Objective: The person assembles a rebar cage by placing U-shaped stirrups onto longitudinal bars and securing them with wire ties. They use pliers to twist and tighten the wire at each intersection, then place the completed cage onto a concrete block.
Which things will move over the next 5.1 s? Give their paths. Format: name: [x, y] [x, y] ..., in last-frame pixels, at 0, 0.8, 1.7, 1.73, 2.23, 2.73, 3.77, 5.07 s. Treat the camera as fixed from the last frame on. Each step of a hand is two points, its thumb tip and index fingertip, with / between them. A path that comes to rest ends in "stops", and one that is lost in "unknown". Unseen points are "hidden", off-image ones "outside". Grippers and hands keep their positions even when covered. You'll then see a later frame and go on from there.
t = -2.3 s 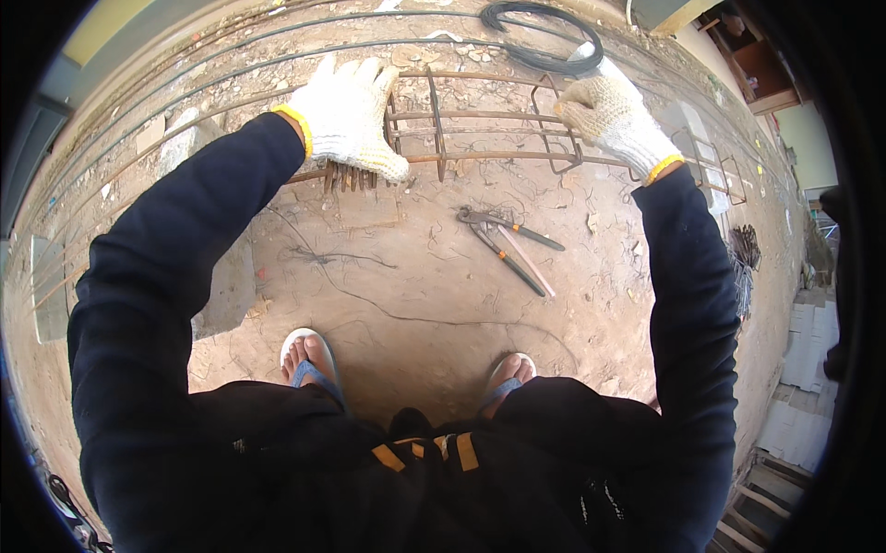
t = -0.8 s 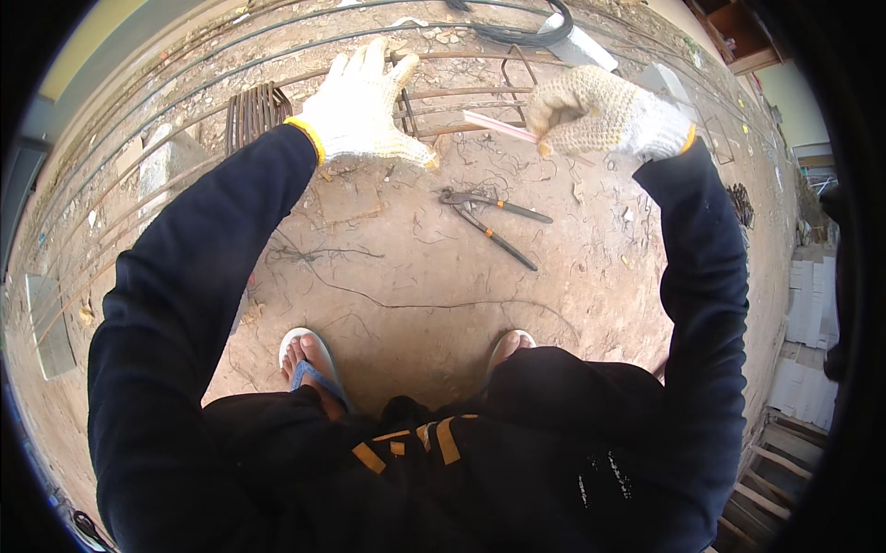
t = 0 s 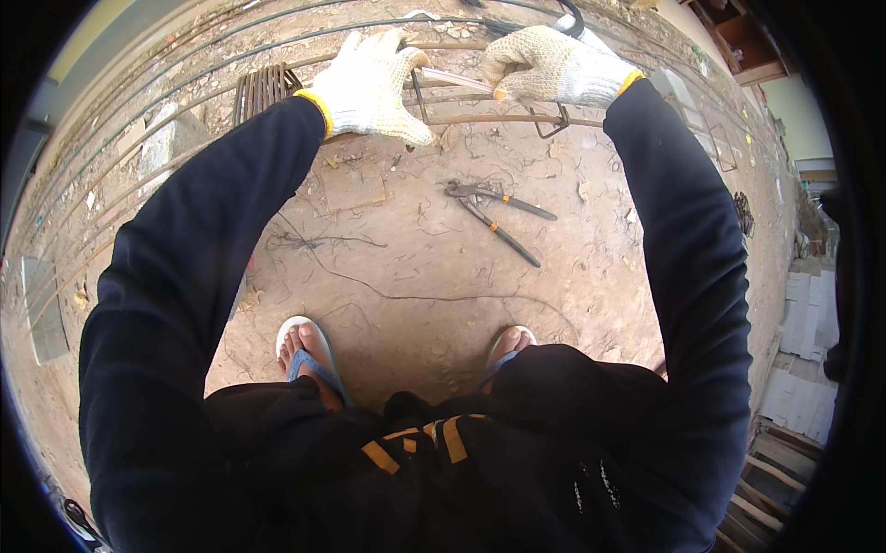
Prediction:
thin pink stick: [473, 84] [470, 107] [451, 209] stops
long thin black tie wire: [413, 297] [413, 297] [413, 297] [413, 297] [413, 297] [367, 318] [359, 309] [360, 315]
left hand: [423, 135]/[421, 53] [418, 135]/[419, 44] [389, 142]/[402, 36] [386, 141]/[391, 41] [304, 241]/[321, 222] [341, 241]/[352, 209] [392, 204]/[399, 204] [425, 141]/[421, 154]
right hand: [506, 93]/[497, 79] [514, 116]/[510, 108] [460, 156]/[425, 106] [456, 187]/[428, 148] [405, 267]/[411, 251] [411, 247]/[413, 231] [447, 87]/[436, 74] [427, 133]/[416, 120]

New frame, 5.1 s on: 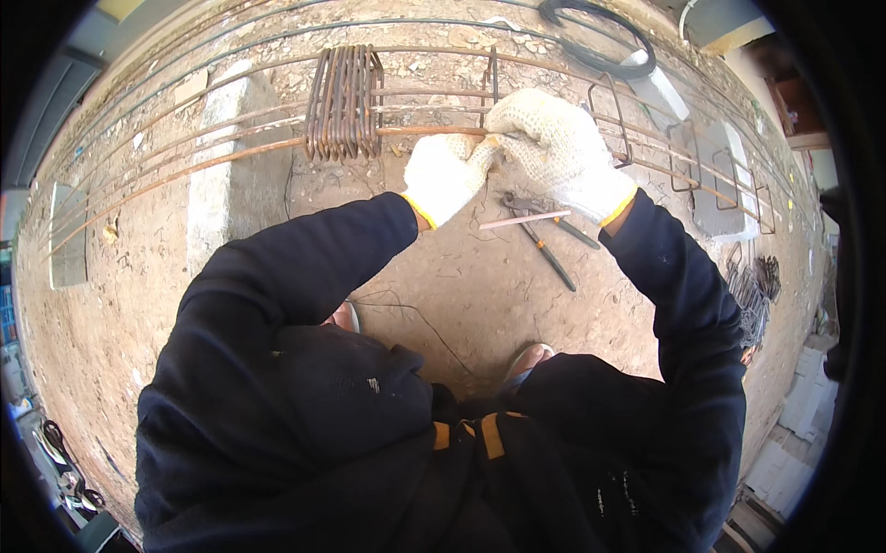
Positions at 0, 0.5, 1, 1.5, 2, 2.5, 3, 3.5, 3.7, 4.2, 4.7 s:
left hand: [496, 149]/[487, 161] [498, 152]/[489, 157] [500, 141]/[494, 175] [500, 145]/[490, 175] [499, 142]/[490, 172] [499, 141]/[485, 172] [502, 142]/[482, 168] [486, 170]/[490, 163] [486, 161]/[479, 164] [490, 167]/[508, 161] [502, 159]/[517, 161]
right hand: [502, 143]/[493, 129] [516, 166]/[516, 151] [533, 148]/[534, 130] [549, 106]/[512, 89] [532, 131]/[500, 54] [525, 119]/[493, 52] [519, 126]/[520, 120] [503, 181]/[513, 174] [506, 182]/[514, 173] [494, 195]/[501, 172] [506, 221]/[506, 178]

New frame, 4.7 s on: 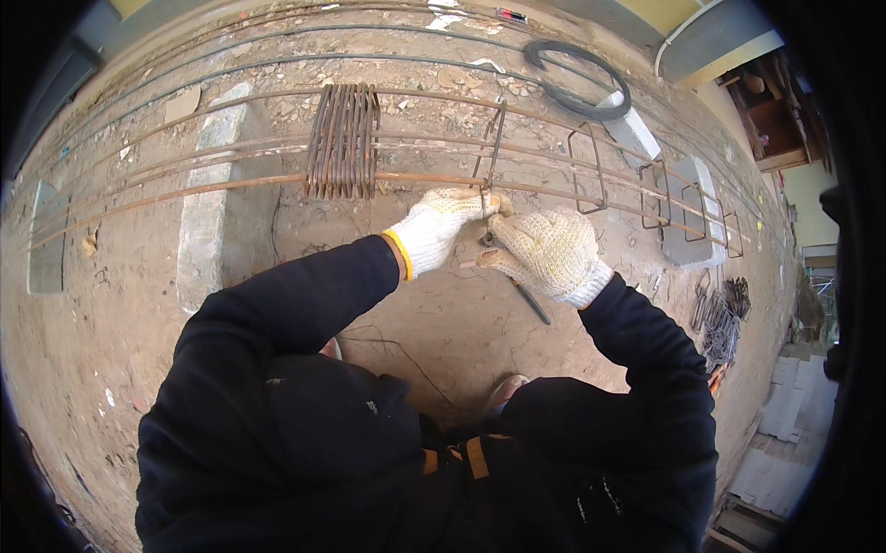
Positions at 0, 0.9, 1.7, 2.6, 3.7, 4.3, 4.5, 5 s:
pliers with black and orange handles: [523, 290] [523, 290] [523, 290] [519, 263] [529, 275] [546, 263] [548, 264] [564, 269]
left hand: [488, 202]/[500, 204] [484, 203]/[492, 208] [491, 207]/[481, 196] [463, 219]/[466, 181] [517, 264]/[528, 256] [534, 250]/[553, 250] [539, 253]/[559, 253] [549, 251]/[577, 262]
right hand: [489, 261]/[491, 220] [511, 160]/[496, 159] [434, 248]/[414, 222] [537, 300]/[543, 281] [531, 338]/[545, 303] [536, 318]/[556, 285] [539, 319]/[559, 286] [562, 357]/[593, 266]

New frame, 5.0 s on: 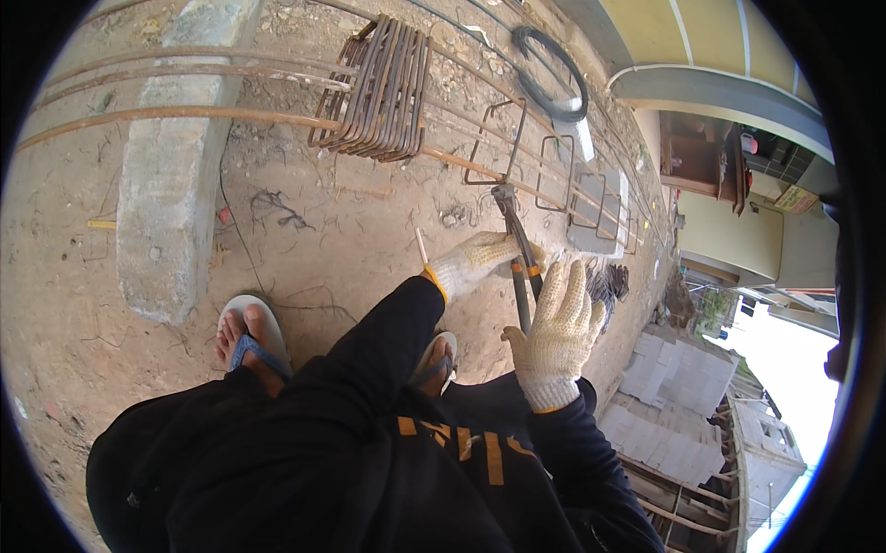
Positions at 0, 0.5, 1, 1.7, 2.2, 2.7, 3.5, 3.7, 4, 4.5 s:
pliers with black and orange handles: [521, 254] [536, 253] [568, 242] [556, 255] [571, 253] [567, 252] [541, 253] [537, 270] [492, 245] [460, 216]
left hand: [521, 242]/[535, 253] [530, 257]/[545, 250] [556, 184]/[559, 187] [560, 207]/[563, 205] [568, 196]/[572, 190] [570, 200]/[568, 192] [561, 225]/[554, 232] [551, 225]/[535, 224] [433, 218]/[416, 203] [451, 174]/[431, 160]
right hand: [516, 329]/[562, 267] [548, 333]/[564, 291] [607, 301]/[615, 260] [564, 323]/[569, 329] [602, 308]/[619, 255] [583, 313]/[608, 295] [544, 325]/[553, 314] [548, 316]/[536, 329] [504, 299]/[500, 281] [481, 261]/[468, 261]

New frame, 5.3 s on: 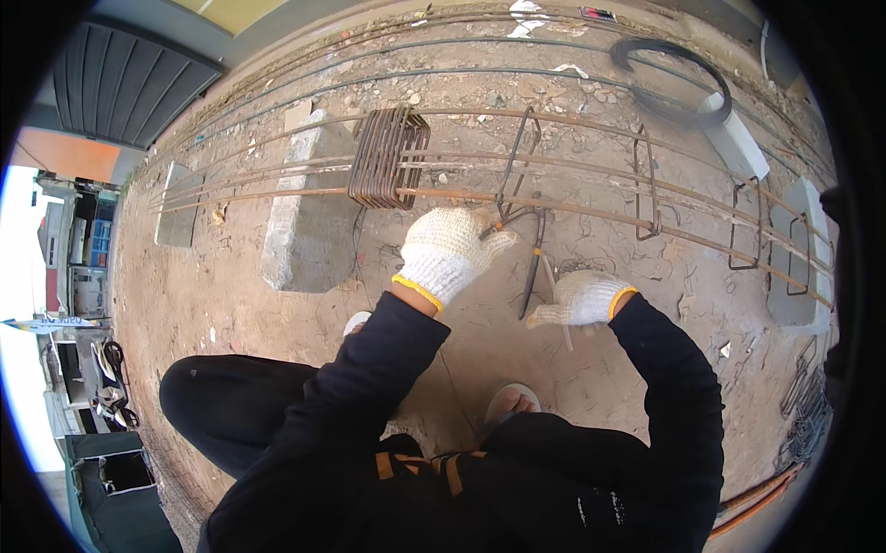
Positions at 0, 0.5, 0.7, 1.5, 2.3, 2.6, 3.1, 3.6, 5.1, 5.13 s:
bunch of rusty rebar stirrups: [388, 159] [396, 160] [398, 161] [395, 160] [386, 151] [381, 153] [372, 157] [364, 157] [309, 163] [302, 165]
left hand: [498, 234]/[467, 226] [383, 222]/[414, 131] [397, 223]/[413, 129] [415, 200]/[417, 125] [411, 202]/[416, 149] [405, 204]/[409, 151] [406, 200]/[414, 142] [403, 200]/[411, 143] [349, 163]/[353, 104] [350, 175]/[353, 107]
right hand: [539, 307]/[566, 304] [502, 131]/[510, 90] [505, 130]/[513, 93] [426, 189]/[421, 104] [426, 184]/[429, 99] [425, 177]/[433, 102] [430, 156]/[425, 105] [417, 171]/[419, 108] [384, 185]/[381, 148] [372, 190]/[372, 149]

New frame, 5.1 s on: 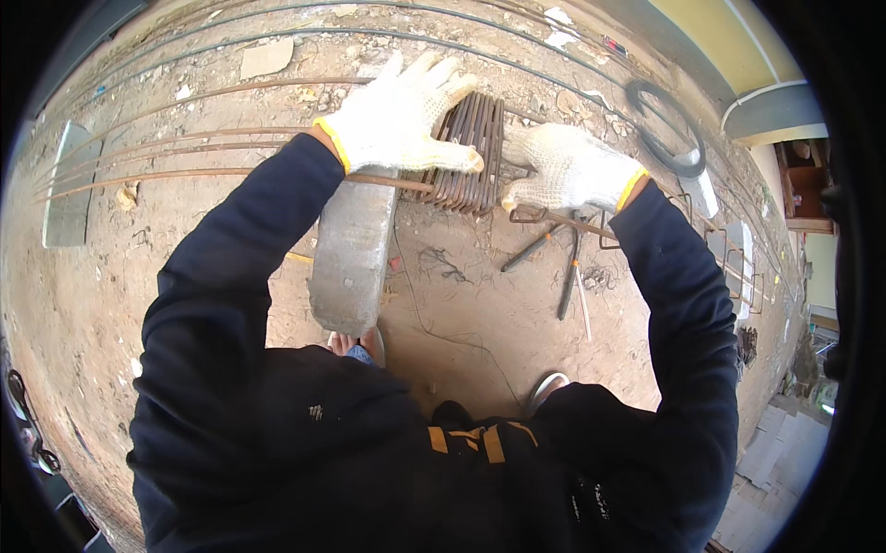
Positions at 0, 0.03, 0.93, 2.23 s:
long thin black tie wire: [468, 344] [468, 344] [468, 344] [562, 311]
bunch of rusty rebar stirrups: [464, 155] [459, 155] [430, 158] [430, 158]
left hand: [473, 159]/[471, 78] [473, 177]/[478, 83] [513, 145]/[492, 98] [486, 129]/[475, 95]
right hand: [516, 200]/[500, 148] [508, 205]/[492, 146] [490, 291]/[502, 265] [581, 376]/[590, 394]

